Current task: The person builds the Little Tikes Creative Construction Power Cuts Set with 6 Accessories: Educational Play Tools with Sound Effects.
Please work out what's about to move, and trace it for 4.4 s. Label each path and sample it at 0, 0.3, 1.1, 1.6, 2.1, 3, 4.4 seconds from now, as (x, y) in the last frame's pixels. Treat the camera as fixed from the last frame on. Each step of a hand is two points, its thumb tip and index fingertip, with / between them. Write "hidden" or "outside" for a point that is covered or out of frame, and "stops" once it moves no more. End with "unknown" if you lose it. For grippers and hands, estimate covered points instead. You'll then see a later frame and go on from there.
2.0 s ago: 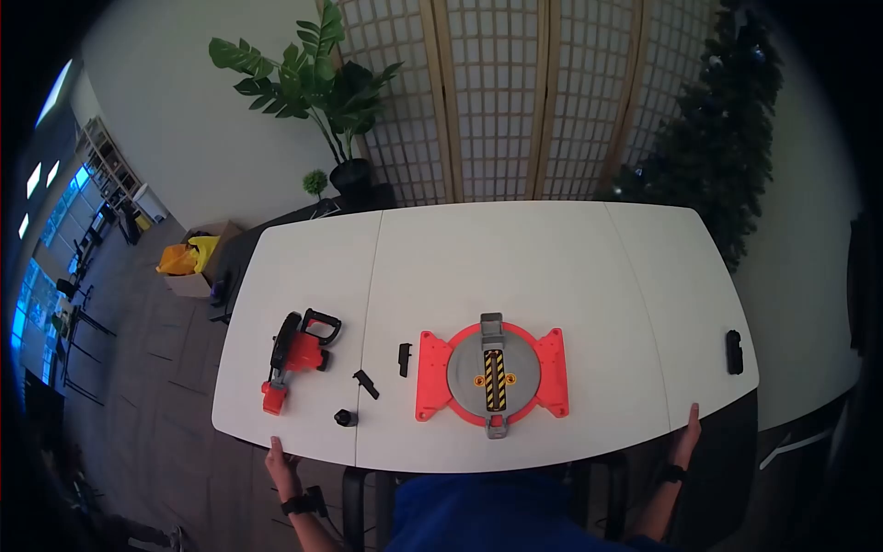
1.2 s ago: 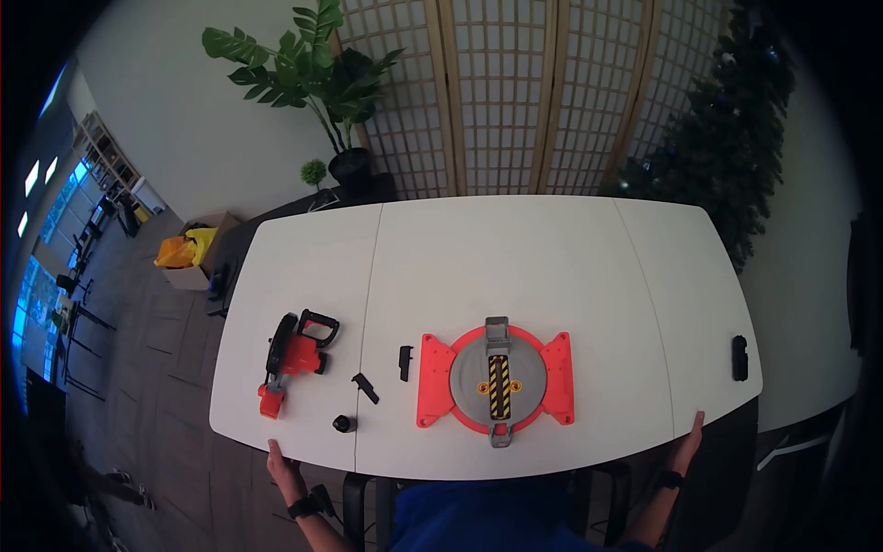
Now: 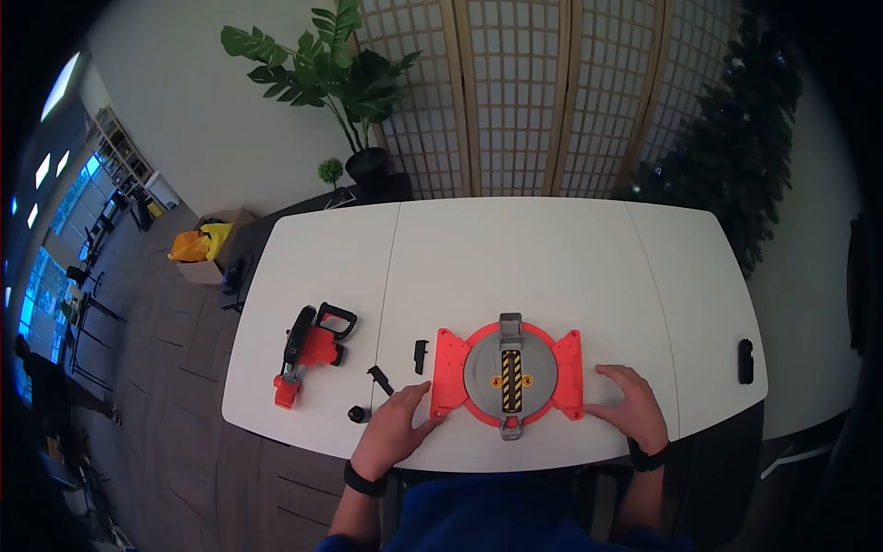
black screw-in knob: (359, 414) (359, 414) (359, 414) (355, 413) (351, 403) (350, 403) (555, 376)
left hand: (440, 416)/(428, 382) (448, 421)/(436, 382) (365, 405)/(349, 373) (364, 423)/(355, 397) (358, 414)/(349, 386) (359, 411)/(349, 387) (465, 396)/(473, 341)
right hand: (588, 406)/(600, 366) (571, 408)/(582, 365) (572, 394)/(586, 359) (574, 400)/(587, 364) (577, 405)/(587, 366) (576, 406)/(587, 364) (557, 388)/(564, 359)

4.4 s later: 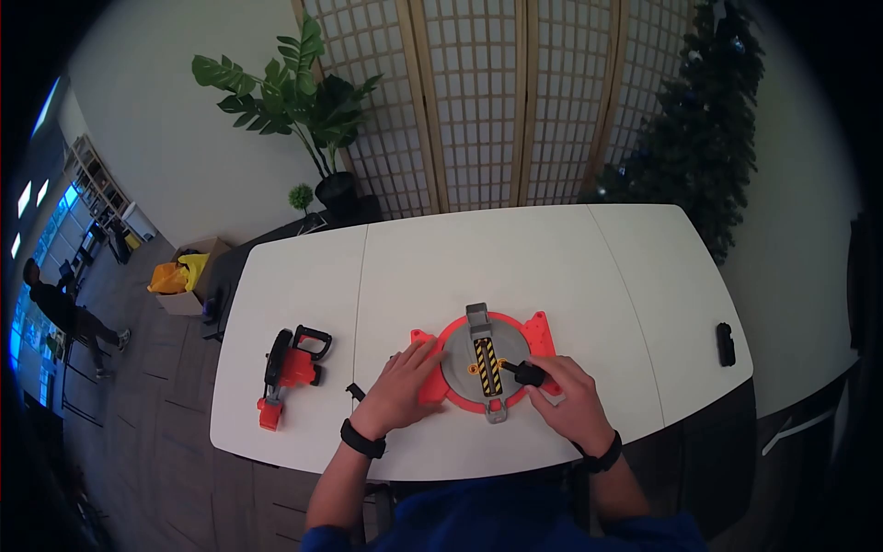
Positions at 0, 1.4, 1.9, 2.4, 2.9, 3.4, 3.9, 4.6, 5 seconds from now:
red and gray toy miter saw base: (486, 363) (478, 301) (477, 294) (469, 288) (469, 287) (463, 287) stops
black screw-in knob: (527, 374) (555, 294) (534, 298) (531, 328) (525, 325) (524, 322) stops
left hand: (442, 402)/(444, 348) (450, 351)/(433, 302) (447, 343)/(434, 296) (453, 340)/(436, 301) (455, 338)/(447, 305) stops
right hand: (529, 385)/(532, 355) (553, 305)/(551, 283) (532, 307)/(532, 290) (535, 335)/(533, 321) (528, 334)/(525, 323) (523, 329)/(524, 312) stops

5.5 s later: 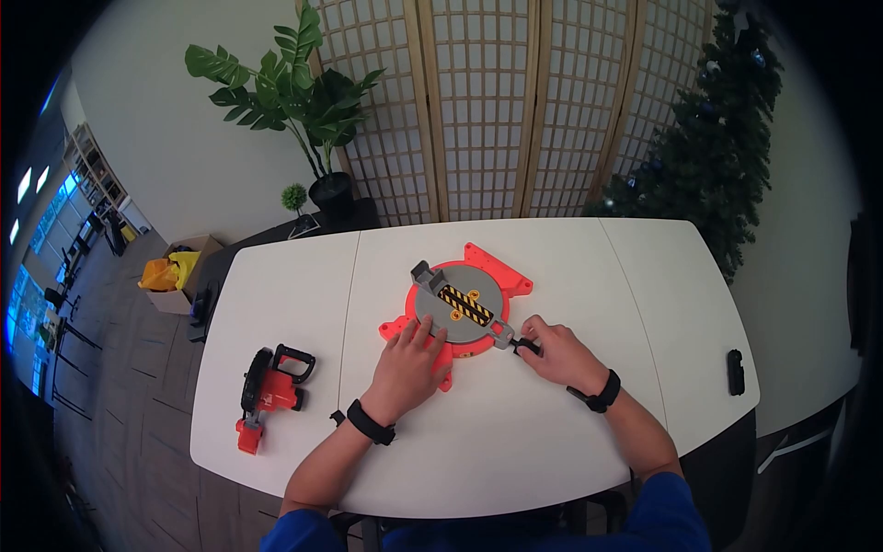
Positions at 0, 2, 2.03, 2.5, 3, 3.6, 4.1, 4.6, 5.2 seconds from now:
right hand: (519, 355)/(524, 332) (520, 349)/(525, 339) (520, 349)/(525, 339) (520, 349)/(522, 333) (517, 351)/(516, 323) (518, 349)/(516, 319) (517, 347)/(516, 322) (516, 351)/(515, 324) (517, 348)/(515, 316)

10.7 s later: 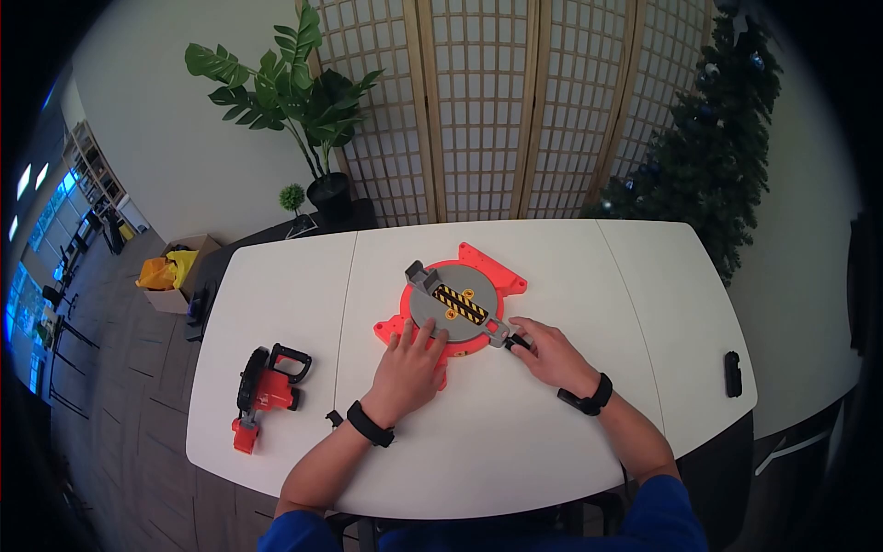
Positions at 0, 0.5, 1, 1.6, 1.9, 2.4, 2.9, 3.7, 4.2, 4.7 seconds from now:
red and gray toy miter saw base: hidden hidden (454, 304) (453, 304) (454, 304) (454, 304) (454, 304) (479, 328) (483, 336) (481, 338)
black screw-in knob: (517, 341) (516, 342) (516, 342) (517, 341) (518, 343) (518, 341) (518, 340) (494, 400) (487, 410) (488, 410)
right hand: (512, 350)/(512, 319) (514, 347)/(513, 321) (516, 345)/(513, 323) (511, 350)/(515, 326) (511, 351)/(513, 326) (513, 347)/(513, 321) (515, 345)/(515, 323) (539, 332)/(536, 295) (539, 348)/(534, 307) (538, 349)/(531, 310)

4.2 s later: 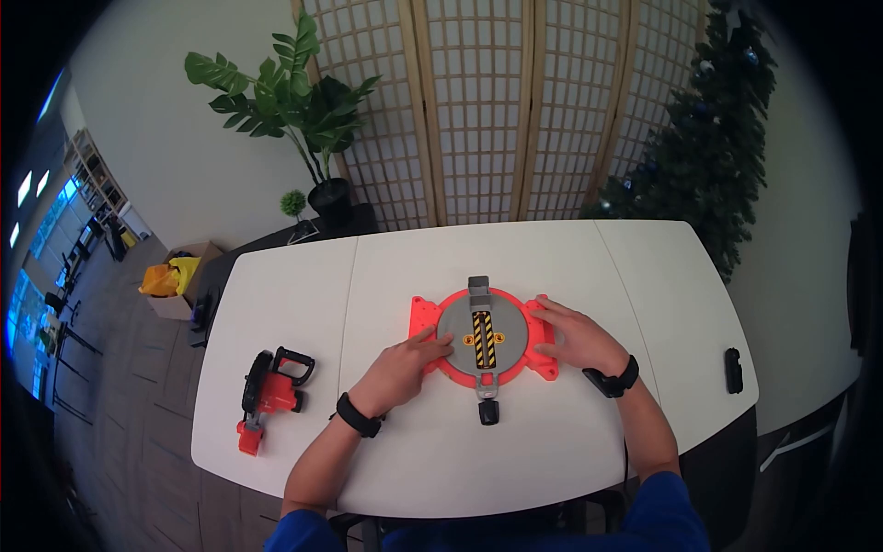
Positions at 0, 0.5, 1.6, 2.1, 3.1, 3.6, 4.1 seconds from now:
flat black plastic fence piece: hidden (381, 403) (396, 390) (476, 385) (526, 322) (521, 323) hidden
left hand: (418, 363)/(447, 349) (366, 343)/(368, 323) (406, 396)/(398, 381) (475, 388)/(482, 371) (345, 401)/(345, 391) (332, 409)/(335, 402) (333, 410)/(337, 402)
right hand: (539, 348)/(533, 308) (538, 350)/(531, 312) (531, 341)/(527, 318) (498, 390)/(493, 371) (542, 316)/(537, 310) (537, 315)/(533, 310) unknown

